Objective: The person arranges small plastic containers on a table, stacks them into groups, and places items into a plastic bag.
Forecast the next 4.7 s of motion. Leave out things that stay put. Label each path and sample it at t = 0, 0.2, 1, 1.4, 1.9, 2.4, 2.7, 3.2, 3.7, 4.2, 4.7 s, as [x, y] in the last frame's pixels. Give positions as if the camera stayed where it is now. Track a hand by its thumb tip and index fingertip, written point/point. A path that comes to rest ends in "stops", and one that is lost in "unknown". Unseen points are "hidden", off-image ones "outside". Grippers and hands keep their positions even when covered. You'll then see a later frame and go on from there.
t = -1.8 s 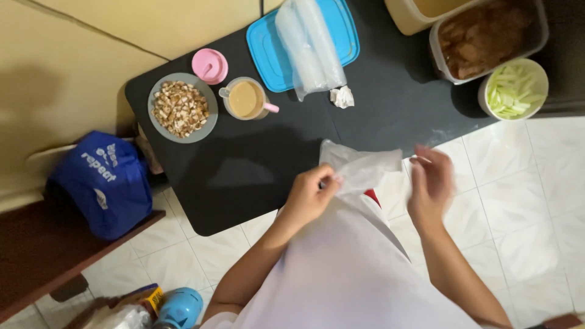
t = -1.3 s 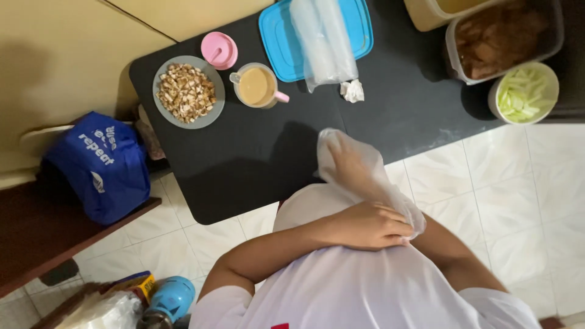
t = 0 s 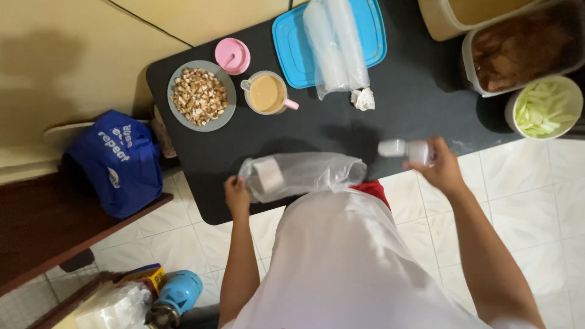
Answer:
thin clear plastic bag: [302, 175] [304, 172] [285, 178] [294, 178] [334, 196] [366, 188] [335, 199] [318, 151] [244, 40] [275, 41] [275, 41]
crumpled white tissue: [363, 99] [363, 99] [366, 145] [333, 189] hidden hidden hidden hidden hidden hidden hidden
small hinged plastic sauce cup: [405, 150] [397, 138] [400, 132] stops
bag of stacked plastic cups: [336, 46] [336, 46] [336, 46] [336, 46] [336, 46] [336, 46] [336, 46] [336, 46] [336, 46] [335, 60] [346, 109]
left hand: [241, 179]/[233, 177] [264, 174]/[253, 162] [294, 193]/[321, 189] [309, 207]/[325, 170] [320, 220]/[330, 188] [358, 217]/[348, 212] [346, 205]/[338, 206] [321, 155]/[306, 136] [274, 198]/[270, 188] [273, 193]/[269, 181] [318, 158]/[317, 141]
right hand: [406, 168]/[425, 147] [395, 143]/[409, 129] [365, 154]/[369, 148] [330, 196]/[330, 187] [353, 217]/[363, 167] [371, 171]/[389, 147] [334, 213]/[328, 192] [327, 160]/[323, 135] [269, 38]/[274, 13] [335, 67]/[368, 44] [356, 123]/[373, 98]

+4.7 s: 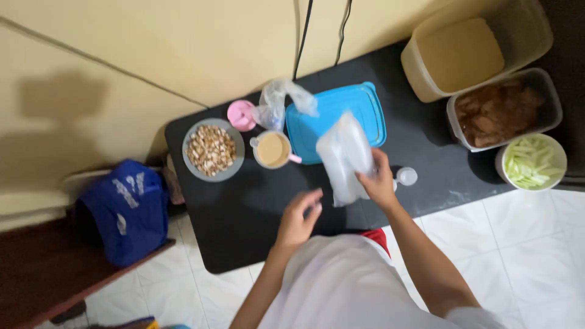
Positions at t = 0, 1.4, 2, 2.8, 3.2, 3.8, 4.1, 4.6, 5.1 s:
bag of stacked plastic cups: [346, 158] [321, 243] [306, 224] [317, 215] [322, 220] [315, 219] [314, 220] [314, 221] [320, 215]
left hand: [321, 206]/[320, 189] [322, 243]/[321, 243] [315, 241]/[308, 239] [310, 220]/[307, 216] [306, 215]/[295, 209] [327, 224]/[321, 203] [327, 222]/[325, 205] [326, 221]/[325, 208] [318, 210]/[307, 198]
right hand: [357, 172]/[371, 149] [329, 239]/[326, 240] [324, 243]/[325, 236] [350, 210]/[351, 204] [339, 222]/[350, 206] [332, 225]/[334, 201] [333, 224]/[336, 203] [338, 219]/[341, 203] [343, 210]/[341, 196]

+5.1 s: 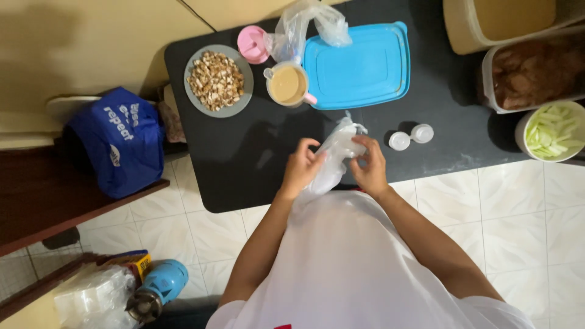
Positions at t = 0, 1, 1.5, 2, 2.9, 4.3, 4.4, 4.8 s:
bag of stacked plastic cups: [329, 161] [322, 172] [317, 172] [314, 171] [310, 177] [245, 171] [237, 164] [228, 141]
wider hinged plastic sauce cup: hidden [346, 165] [340, 169] [334, 167] [339, 171] [374, 161] [377, 160] [380, 160]
left hand: [328, 156]/[317, 143] [327, 162]/[323, 155] [324, 130]/[322, 131] [310, 127]/[310, 130] [323, 152]/[315, 151] [251, 155]/[239, 154] [249, 147]/[232, 143] [262, 143]/[255, 126]
right hand: [355, 157]/[356, 142] [342, 171]/[348, 156] [338, 177]/[336, 163] [336, 178]/[329, 165] [337, 176]/[338, 165] [370, 172]/[382, 163] [373, 171]/[386, 162] [377, 170]/[391, 162]

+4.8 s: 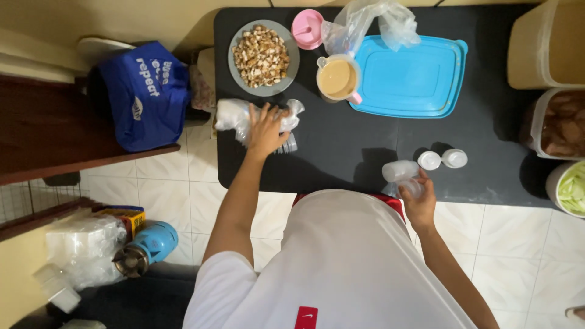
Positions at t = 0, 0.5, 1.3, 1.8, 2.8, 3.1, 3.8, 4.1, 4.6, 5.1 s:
bag of stacked plastic cups: [257, 123] [254, 133] [272, 135] [322, 7] outside outside outside outside outside [346, 5]
wider hinged plastic sauce cup: [404, 177] [392, 177] [399, 183] [420, 187] [423, 181] stops
left hand: [290, 133]/[287, 114] [295, 133]/[287, 117] [244, 142]/[247, 120] outside outside [374, 8]/outside outside outside outside [297, 13]/outside
right hand: [399, 187]/[415, 182] [388, 187]/[402, 180] [395, 191]/[409, 185] [417, 196]/[428, 194] [419, 189]/[430, 188] stops

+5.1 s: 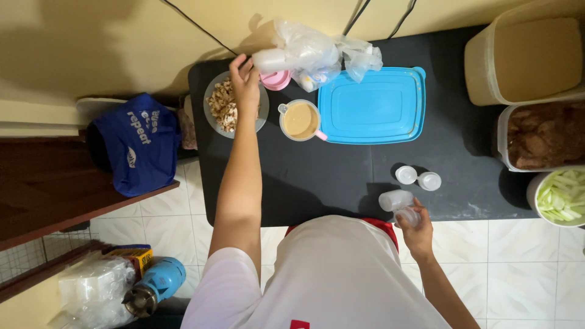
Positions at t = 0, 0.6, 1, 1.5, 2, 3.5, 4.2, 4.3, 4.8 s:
small hinged plastic sauce cup: [418, 178] [418, 178] [418, 178] [418, 178] [418, 178] [434, 172] [369, 234] [355, 229] hidden
bag of stacked plastic cups: [302, 53] [322, 40] [327, 56] [324, 57] [316, 68] stops
wider hinged plastic sauce cup: [401, 207] [401, 205] [401, 204] [401, 208] [401, 209] [344, 206] [335, 206] [340, 215] [329, 220]
left hand: [257, 67]/[245, 56] [348, 52]/[344, 42] [332, 47]/[336, 40] [331, 42]/[316, 45] [247, 58]/[253, 55] [342, 197]/[339, 181] [343, 200]/[344, 180] [354, 216]/[356, 194] [332, 209]/[332, 192]
right hand: [397, 217]/[408, 212] [398, 214]/[408, 211] [398, 214]/[409, 210] [396, 217]/[407, 213] [397, 217]/[408, 213] [420, 195]/[438, 172] [381, 242]/[376, 213] [367, 233]/[359, 212] [379, 176]/[378, 169]

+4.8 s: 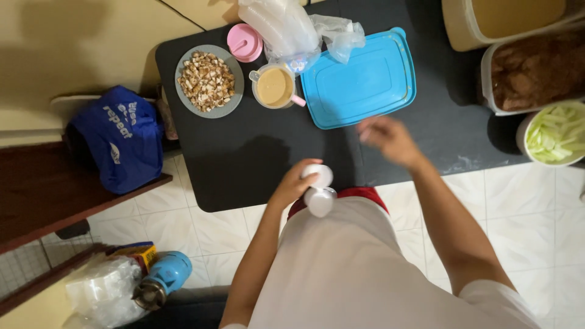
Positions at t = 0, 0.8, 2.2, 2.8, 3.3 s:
wider hinged plastic sauce cup: [318, 188] [307, 226] [320, 198] [326, 195] [325, 196]
blue rectangular container lid: [358, 79] [351, 91] outside outside outside
left hand: [319, 177]/[319, 160] [297, 215]/[291, 210] [310, 187]/[305, 181] [317, 182]/[312, 177] [315, 183]/[311, 178]
right hand: [363, 136]/[362, 129] [401, 46]/[400, 43] outside outside outside

